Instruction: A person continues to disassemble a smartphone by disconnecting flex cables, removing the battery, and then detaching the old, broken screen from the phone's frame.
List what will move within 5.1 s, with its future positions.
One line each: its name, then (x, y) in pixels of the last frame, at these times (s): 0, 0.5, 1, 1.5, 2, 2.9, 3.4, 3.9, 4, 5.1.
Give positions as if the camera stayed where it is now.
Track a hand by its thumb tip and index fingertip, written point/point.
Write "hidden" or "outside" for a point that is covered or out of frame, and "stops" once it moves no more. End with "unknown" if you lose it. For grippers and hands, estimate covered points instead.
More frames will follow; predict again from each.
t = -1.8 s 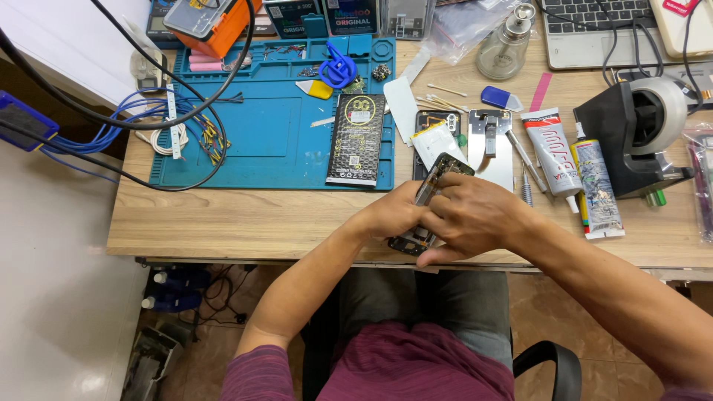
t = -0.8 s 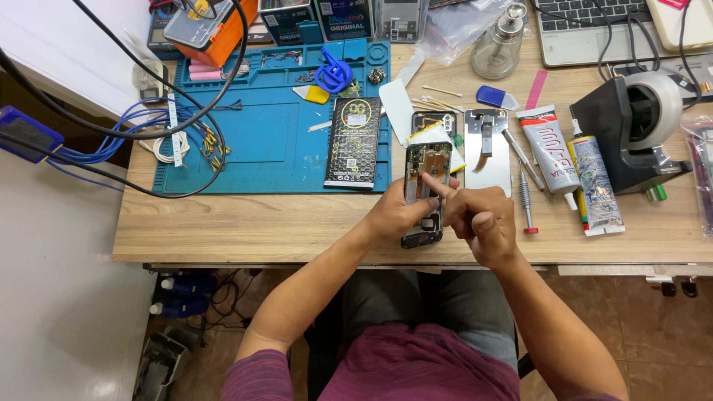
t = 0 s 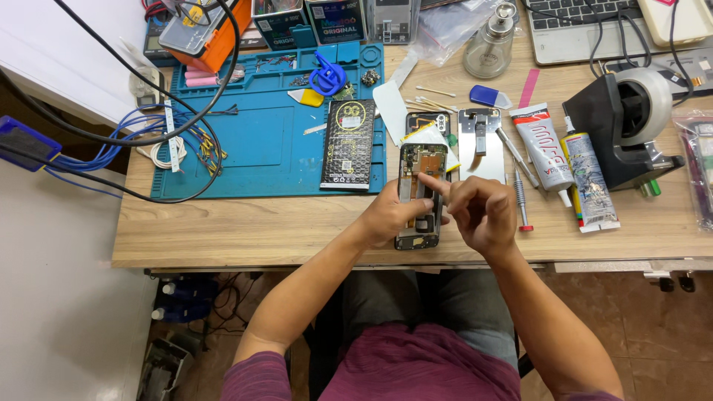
blue pry tool: (488, 97) (488, 97) (481, 89) (444, 163) (446, 164) (488, 116) (470, 100) (484, 98) stops
left hand: (438, 210)/(448, 197) (429, 200)/(440, 182) (426, 200)/(443, 189) (430, 210)/(444, 191) (432, 212)/(445, 193) (432, 212)/(445, 195) (430, 204)/(441, 188) (431, 198)/(432, 191) (433, 202)/(434, 193) (415, 165)/(443, 160)
right hand: (513, 200)/(450, 221) (510, 98)/(510, 90) (493, 96)/(492, 90) (444, 177)/(459, 170) (450, 176)/(459, 170) (486, 130)/(493, 116) (477, 95)/(480, 89) (412, 177)/(406, 165) (415, 176)/(411, 170) (431, 198)/(435, 206)

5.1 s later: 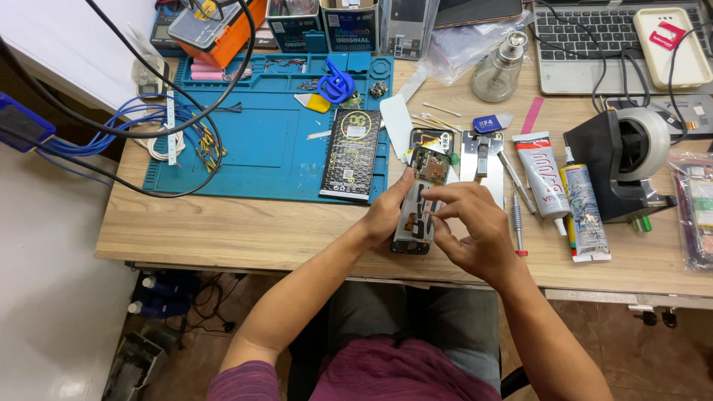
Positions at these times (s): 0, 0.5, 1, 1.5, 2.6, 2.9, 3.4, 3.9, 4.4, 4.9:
opened smartphone frame: (420, 202) (418, 189) (415, 179) (431, 171) (411, 171) (414, 170) (417, 180) (448, 162) (471, 158) (473, 169)
old silver-backed screen with orange flex cable: hidden hidden hidden (396, 181) (394, 198) (397, 199) (399, 204) (410, 192) (411, 193) (404, 188)
left hand: (420, 185)/(447, 181) (398, 170)/(443, 178) (387, 165)/(432, 158) (387, 165)/(428, 157) (415, 168)/(430, 162) (417, 186)/(434, 162) (418, 190)/(441, 171) (413, 185)/(438, 176) (411, 191)/(446, 176) (395, 171)/(434, 172)
right hand: (434, 219)/(438, 228) (433, 230)/(460, 204) (412, 232)/(454, 199) (431, 229)/(477, 190) (419, 227)/(435, 200) (433, 216)/(432, 213) (448, 202)/(450, 209) (471, 185)/(475, 191) (503, 185)/(510, 190) (501, 197)/(508, 200)

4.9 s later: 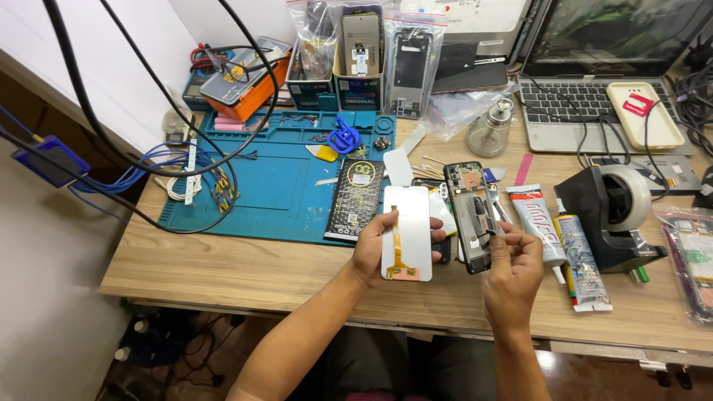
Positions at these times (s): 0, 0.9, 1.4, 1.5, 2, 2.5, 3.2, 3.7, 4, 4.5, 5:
opened smartphone frame: (471, 216) (462, 231) (459, 234) (458, 233) (452, 227) (448, 233) (444, 262) stops
old silver-backed screen with orange flex cable: (407, 233) (404, 219) (402, 200) (400, 199) (396, 196) (404, 201) (423, 214) (447, 202) (444, 207) (444, 209) (442, 213)
left hand: (399, 216)/(435, 219) (371, 187)/(431, 195) (368, 174)/(424, 180) (364, 173)/(418, 177) (359, 174)/(414, 174) (368, 176)/(424, 181) (393, 178)/(444, 193) (442, 238)/(440, 212) (438, 227)/(436, 215) (435, 227)/(440, 213) (435, 232)/(439, 219)
right hand: (498, 243)/(505, 246) (485, 254)/(491, 253) (480, 257)/(484, 257) (480, 257)/(484, 257) (473, 252)/(477, 252) (463, 254)/(462, 254) (443, 222)/(465, 199) (458, 233)/(476, 200) (457, 238)/(471, 206) stops

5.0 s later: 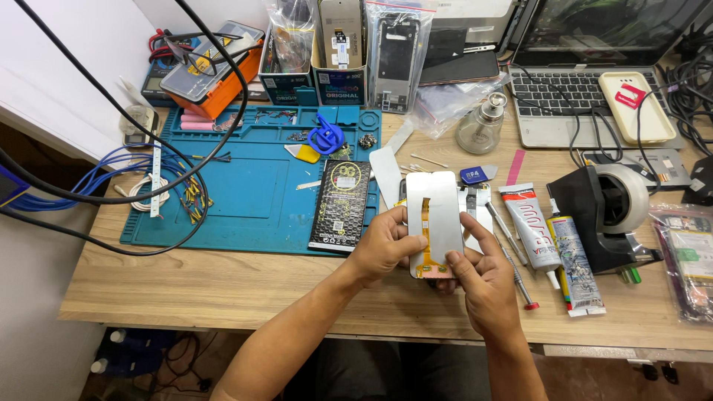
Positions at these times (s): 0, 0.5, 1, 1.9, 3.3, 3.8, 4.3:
old silver-backed screen with orange flex cable: (435, 224) (435, 226) (435, 226) (439, 225) (455, 219) (533, 165) (518, 168)
left hand: (427, 245)/(431, 229) (427, 243)/(430, 233) (418, 234)/(430, 231) (424, 258)/(438, 226) (403, 214)/(413, 215) (386, 204)/(386, 199) (377, 199)/(378, 193)
right hand: (452, 258)/(463, 221) (453, 261)/(462, 223) (452, 260)/(462, 224) (452, 261)/(467, 223) (467, 257)/(485, 219) (532, 192)/(556, 176) (521, 189)/(549, 177)

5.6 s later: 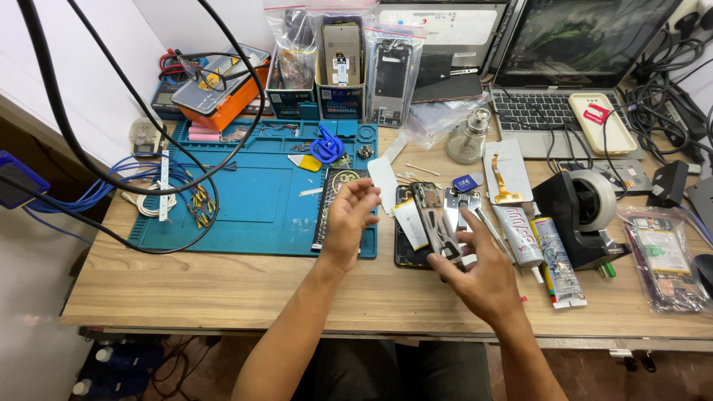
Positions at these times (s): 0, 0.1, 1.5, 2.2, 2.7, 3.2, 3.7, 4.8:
opened smartphone frame: (437, 225) (439, 230) (444, 243) (441, 244) (441, 240) (447, 243) (541, 252) (541, 252)
black and gold screen box: (332, 200) (332, 200) (332, 200) (332, 200) (332, 200) (344, 214) (416, 238) (417, 246)
left hand: (375, 202)/(371, 186) (406, 220)/(394, 190) (413, 233)/(410, 205) (413, 232)/(407, 207) (325, 193)/(319, 189) (358, 217)/(319, 201) (416, 260)/(406, 257) (409, 272)/(414, 222)
right hand: (436, 265)/(464, 217) (466, 257)/(450, 224) (480, 260)/(431, 251) (476, 259)/(433, 254) (442, 275)/(472, 235) (419, 277)/(457, 235) (442, 285)/(477, 225) (469, 258)/(456, 260)

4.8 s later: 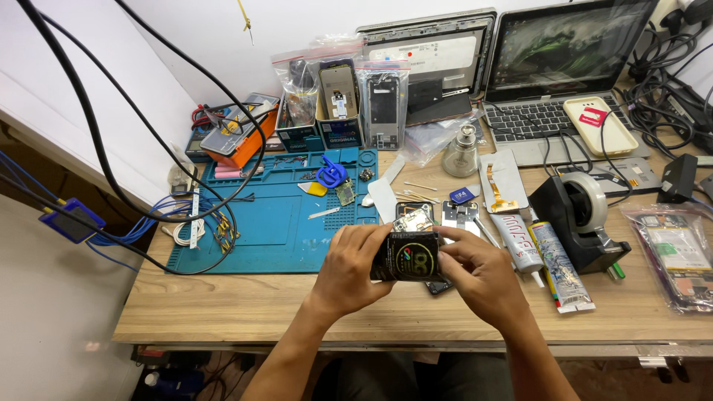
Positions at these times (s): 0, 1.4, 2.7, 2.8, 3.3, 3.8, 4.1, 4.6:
opened smartphone frame: (421, 228) (421, 228) (445, 251) (446, 251) (439, 252) (436, 249) (434, 247) (427, 237)
black and gold screen box: (405, 256) (323, 253) stops
new replacement screen with white label: hidden (446, 259) (532, 263) (530, 262) (515, 260) (514, 261) (509, 261) (506, 257)
left hand: (394, 279)/(391, 233) (413, 296)/(420, 221) (410, 264)/(422, 251) (410, 260)/(424, 256) (425, 244)/(428, 242) (433, 248)/(411, 238) (429, 247)/(411, 246) (428, 244)/(414, 247)
right hand: (443, 262)/(433, 265) (497, 261)/(494, 273) (557, 280)/(518, 240) (554, 279)/(513, 240) (537, 271)/(497, 241) (536, 275)/(499, 243) (534, 273)/(492, 242) (544, 269)/(489, 235)

